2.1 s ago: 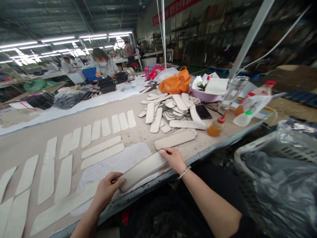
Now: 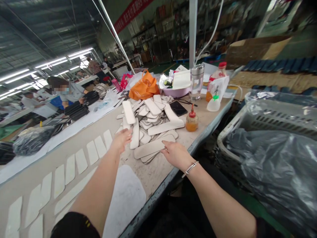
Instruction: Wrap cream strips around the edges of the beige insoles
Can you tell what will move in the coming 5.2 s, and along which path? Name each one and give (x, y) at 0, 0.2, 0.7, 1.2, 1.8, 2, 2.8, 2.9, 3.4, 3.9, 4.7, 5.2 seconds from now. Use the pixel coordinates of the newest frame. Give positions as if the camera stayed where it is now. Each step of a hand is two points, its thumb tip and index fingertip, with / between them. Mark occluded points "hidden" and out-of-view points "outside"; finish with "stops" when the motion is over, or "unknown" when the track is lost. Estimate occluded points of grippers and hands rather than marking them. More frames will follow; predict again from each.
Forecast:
beige insole: (155, 146) (158, 144) (144, 156) (120, 209) (116, 212) (116, 212) (108, 226) (108, 226) (108, 226) (105, 226) (104, 224) (108, 220)
cream strip: (64, 213) (64, 213) (64, 213) (64, 213) (69, 208) (65, 211) (92, 206) (92, 211) (115, 211) (117, 209) (116, 211) (118, 210)
left hand: (132, 128)/(130, 130) (147, 159)/(144, 146) (128, 161)/(131, 157) (95, 210)/(97, 206) (98, 186)/(101, 186) (93, 186)/(95, 187) outside outside outside outside outside outside
right hand: (162, 150)/(162, 143) (161, 155)/(161, 148) (159, 153)/(156, 145) (139, 202)/(132, 190) (138, 199)/(133, 188) (140, 197)/(137, 191) (132, 182)/(134, 184) (132, 180)/(135, 183) (142, 185)/(143, 189) (141, 187)/(146, 191) stops

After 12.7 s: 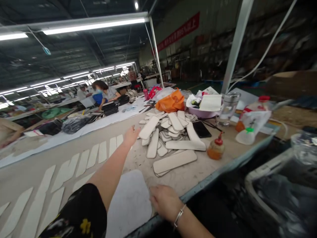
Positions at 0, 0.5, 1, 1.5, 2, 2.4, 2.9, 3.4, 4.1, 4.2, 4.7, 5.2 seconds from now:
beige insole: (175, 161) (182, 161) (133, 205) (131, 207) (131, 206) (132, 209) (132, 209) (132, 209) (137, 206) stops
cream strip: (83, 182) (83, 182) (83, 182) (80, 183) (85, 180) (95, 173) (116, 187) (126, 209) (124, 209) (123, 211) (121, 212) (119, 212)
left hand: (142, 129)/(139, 128) (167, 176)/(164, 165) (123, 226)/(129, 206) (112, 172)/(112, 173) (117, 165)/(114, 164) (94, 169)/(97, 169) (88, 195)/(84, 192) (102, 223)/(101, 222) (109, 222)/(108, 230) (109, 223)/(108, 231) (108, 229)/(103, 230) outside/(111, 230)

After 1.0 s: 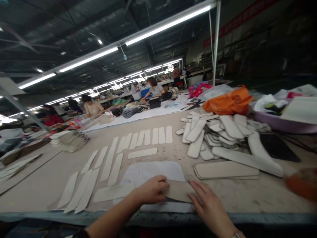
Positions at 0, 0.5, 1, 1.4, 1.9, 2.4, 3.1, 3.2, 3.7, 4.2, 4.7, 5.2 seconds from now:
cream strip: (143, 153) (139, 154) (141, 154) (155, 151) (179, 168) (179, 190) (173, 189) (172, 190) (171, 191) (170, 189) (175, 189) (174, 189)
left hand: (166, 203)/(171, 191) (157, 156)/(155, 157) (161, 152)/(158, 150) (151, 148)/(152, 149) (151, 165)/(148, 161) (152, 190)/(149, 189) (152, 193)/(150, 199) (153, 194)/(150, 199) (152, 197)/(147, 196) (151, 204)/(154, 200) stops
right hand: (192, 197)/(188, 184) (185, 203)/(182, 190) (186, 203)/(182, 189) (187, 189)/(184, 182) (203, 182)/(198, 186) (206, 193)/(205, 199) (204, 196)/(206, 204) stops

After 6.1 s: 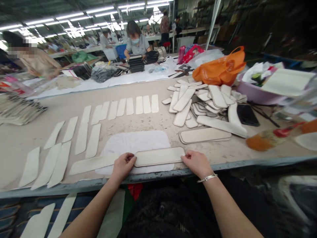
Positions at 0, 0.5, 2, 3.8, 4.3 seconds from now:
beige insole: (159, 157) (159, 158) (155, 159) (171, 90) (178, 99)
cream strip: (159, 156) (159, 156) (155, 158) (170, 90) (178, 99)
left hand: (135, 158)/(133, 157) (134, 158)/(133, 157) (131, 157)/(130, 154) (184, 89)/(178, 90) (195, 142)/(197, 132)
right hand: (184, 156)/(187, 161) (183, 156)/(186, 162) (170, 168)/(179, 150) (187, 159)/(191, 150) (187, 160)/(189, 158)

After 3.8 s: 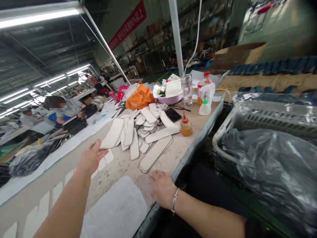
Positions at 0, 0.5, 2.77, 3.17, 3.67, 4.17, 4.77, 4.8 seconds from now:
beige insole: (112, 134) (125, 135) stops
cream strip: (112, 134) (125, 135) stops
beige insole: (156, 153) (160, 148) outside outside (121, 230) (120, 231) stops
cream strip: hidden hidden outside (122, 226) (130, 218) stops
left hand: (107, 138)/(108, 138) (153, 165)/(151, 155) unknown
right hand: (151, 192)/(150, 179) (151, 193)/(152, 189) (133, 199)/(134, 200) (144, 189)/(142, 185) (144, 188)/(145, 187) stops

